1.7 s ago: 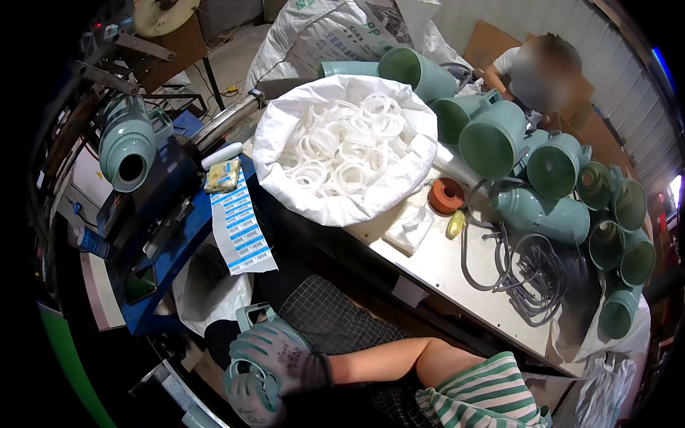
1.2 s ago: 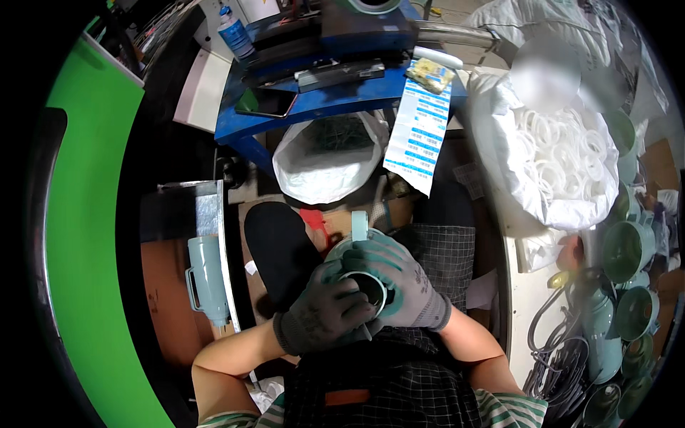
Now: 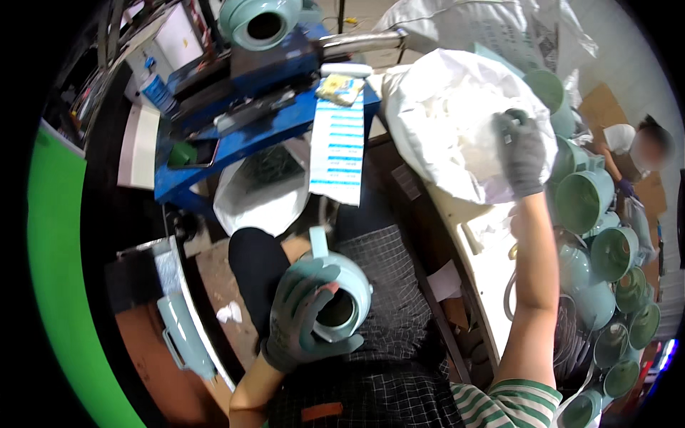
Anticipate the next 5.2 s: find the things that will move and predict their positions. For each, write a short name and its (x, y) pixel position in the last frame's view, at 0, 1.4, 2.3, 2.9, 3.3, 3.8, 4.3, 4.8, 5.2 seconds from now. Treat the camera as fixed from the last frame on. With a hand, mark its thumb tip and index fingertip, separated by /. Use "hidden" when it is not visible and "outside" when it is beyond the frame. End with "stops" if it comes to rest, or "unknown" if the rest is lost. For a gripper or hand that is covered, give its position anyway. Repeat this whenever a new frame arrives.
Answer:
mint green thermos shell: (334, 294) (314, 271) (324, 275) (317, 287) (317, 287) (317, 287) (326, 269) (316, 278) (344, 249)
small blue and white sticker: hidden hidden hidden hidden hidden (290, 238) (273, 258) (281, 269) hidden
white silicone ring: hidden (311, 282) (313, 292) (314, 299) (314, 299) (314, 299) hidden hidden hidden
left hand: (361, 336)/(336, 284) (319, 308)/(306, 279) (310, 291)/(310, 274) (314, 183)/(301, 154) (316, 179)/(313, 166) (288, 241)/(285, 237) (268, 270)/(268, 265) (270, 280)/(262, 270) (279, 218)/(264, 191)
right hand: (497, 124)/(497, 122) (331, 305)/(323, 279) (337, 318)/(324, 293) (354, 168)/(349, 158) (357, 165)/(351, 154) (411, 246)/(391, 250) (392, 344)/(412, 275) (386, 346)/(408, 282) (427, 329)/(435, 252)

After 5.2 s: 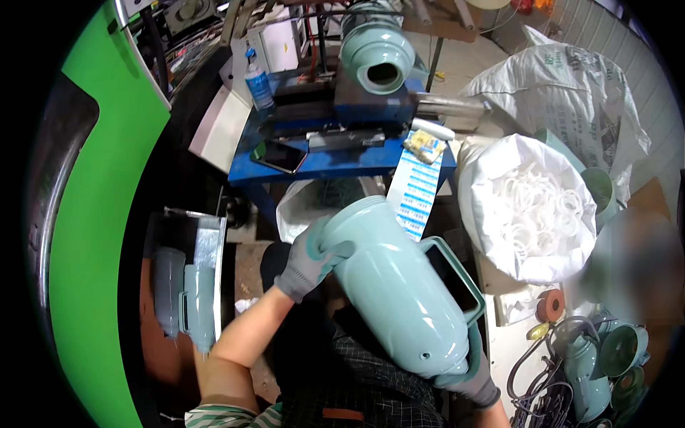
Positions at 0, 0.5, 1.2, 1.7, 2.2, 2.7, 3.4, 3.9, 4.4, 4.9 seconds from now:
mint green thermos shell: (398, 289) (539, 175) (377, 47) (383, 63) stops
mint green thermos shell: (377, 51) (370, 101) (332, 330) (367, 327) (379, 331) (382, 335) (356, 335) (348, 348) (342, 344) (352, 337)
gray curved carry handle: hidden hidden hidden hidden (537, 351) (443, 263) (344, 210) (427, 250) (336, 233) (346, 231)
left hand: (342, 244)/(336, 216) (373, 214)/(369, 187) (340, 358)/(334, 352) (342, 353)/(334, 348) (341, 360)/(343, 354) (353, 305)/(363, 290) (321, 245)/(330, 256) (346, 311)/(360, 295) (262, 273)/(280, 264) (331, 375)/(328, 328)
right hand: (437, 379)/(465, 316) (575, 284)/(578, 247) (397, 56)/(386, 61) (436, 295)/(440, 279) (513, 373)/(521, 375) (387, 355)/(397, 340) (399, 381)/(425, 319) (388, 366)/(394, 331) (367, 281)/(378, 241) (378, 281)/(373, 259)

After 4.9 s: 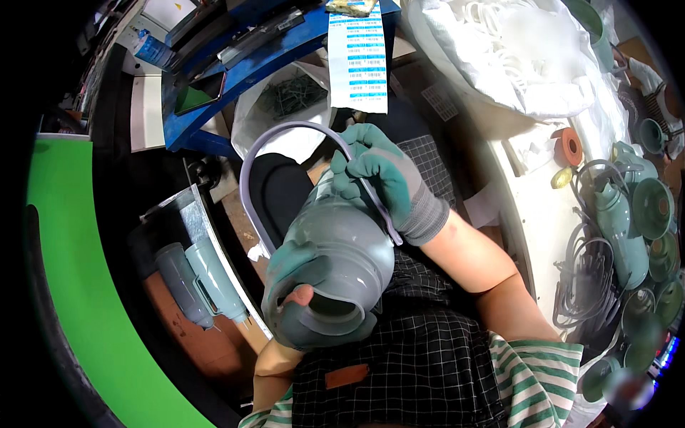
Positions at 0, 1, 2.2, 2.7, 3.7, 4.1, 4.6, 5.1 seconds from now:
mint green thermos shell: (337, 257) (645, 95) hidden hidden hidden hidden hidden hidden
mint green thermos shell: (216, 280) (216, 280) (220, 193) (320, 196) (301, 179) (313, 160) (366, 213) (360, 222)
left hand: (343, 306)/(317, 250) (271, 202)/(236, 164) (231, 291)/(220, 283) (311, 217)/(303, 166) (314, 220)/(288, 189) (348, 203)/(302, 129) (396, 252)/(384, 190) (376, 245)/(382, 220)
right hand: (351, 166)/(336, 142) (633, 131)/(628, 118) (287, 233)/(290, 180) (376, 223)/(388, 168) (313, 212)/(288, 160) (337, 191)/(307, 122) (511, 30)/(522, 18) (450, 135)/(439, 127)

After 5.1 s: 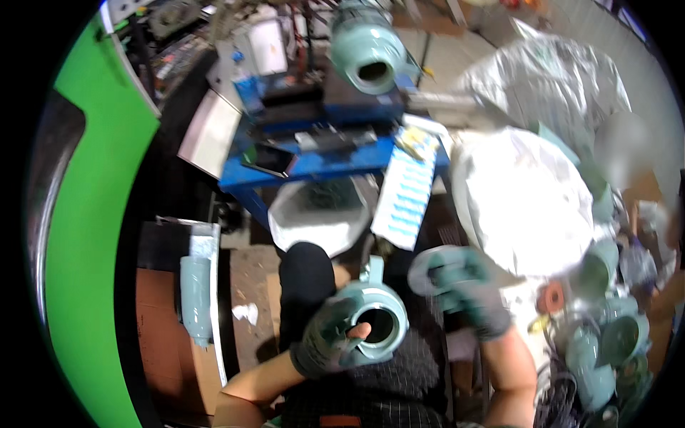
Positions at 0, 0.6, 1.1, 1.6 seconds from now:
mint green thermos shell: (369, 318) (372, 312) (367, 304) (375, 295)
white silicone ring: (432, 271) (376, 325) (366, 319) hidden
left hand: (377, 339)/(390, 320) (369, 340)/(366, 322) (373, 344)/(362, 302) (362, 299)/(370, 272)
right hand: (456, 265)/(448, 257) (390, 335)/(387, 312) (377, 344)/(377, 325) (380, 338)/(376, 323)

